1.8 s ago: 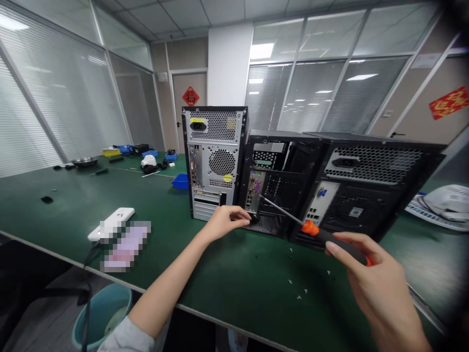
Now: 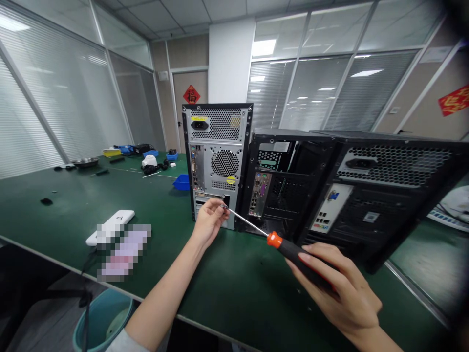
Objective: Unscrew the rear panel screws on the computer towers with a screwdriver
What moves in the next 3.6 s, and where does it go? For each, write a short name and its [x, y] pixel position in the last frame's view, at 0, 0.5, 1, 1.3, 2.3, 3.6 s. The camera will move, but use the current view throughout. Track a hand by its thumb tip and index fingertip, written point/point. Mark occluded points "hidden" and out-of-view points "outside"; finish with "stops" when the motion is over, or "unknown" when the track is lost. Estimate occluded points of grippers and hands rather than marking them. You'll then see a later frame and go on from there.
orange and black screwdriver: [283, 246] [283, 247] [284, 244] [286, 243] [281, 233] [219, 192]
left hand: [223, 208]/[220, 206] [227, 207]/[222, 206] [227, 209]/[225, 207] [227, 211]/[227, 210] [222, 205]/[220, 204] [186, 143]/[186, 136]
right hand: [296, 260]/[300, 251] [296, 259]/[298, 250] [298, 258]/[298, 249] [302, 258]/[303, 247] [296, 258]/[334, 241] [228, 213]/[227, 210]

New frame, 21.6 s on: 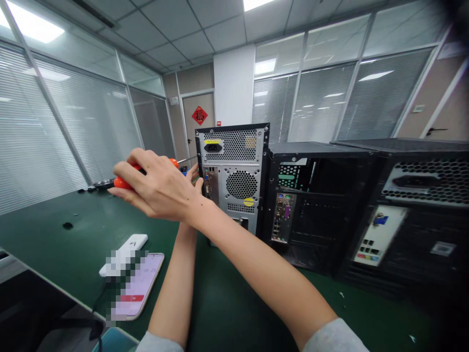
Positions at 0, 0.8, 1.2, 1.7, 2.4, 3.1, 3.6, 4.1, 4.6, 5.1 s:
right hand: [105, 188]/[120, 174] [110, 186]/[119, 176] [109, 186]/[118, 177] [114, 180]/[125, 184] [119, 172]/[111, 171] [117, 182]/[108, 167] [119, 185]/[112, 161] [98, 188]/[117, 172] [109, 194]/[116, 177] [112, 187]/[116, 176]

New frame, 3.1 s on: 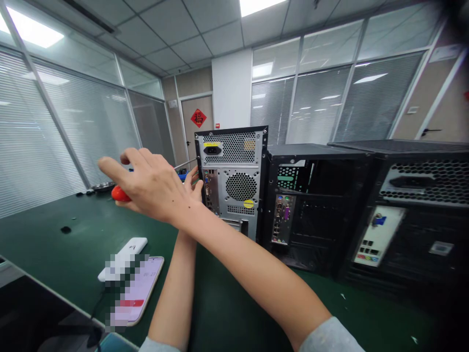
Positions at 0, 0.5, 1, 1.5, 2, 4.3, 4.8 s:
right hand: [118, 186]/[109, 171] [119, 189]/[113, 165] [99, 192]/[117, 176] [110, 198]/[116, 181] [113, 191]/[116, 180] [127, 183]/[111, 174] [126, 184]/[101, 157]

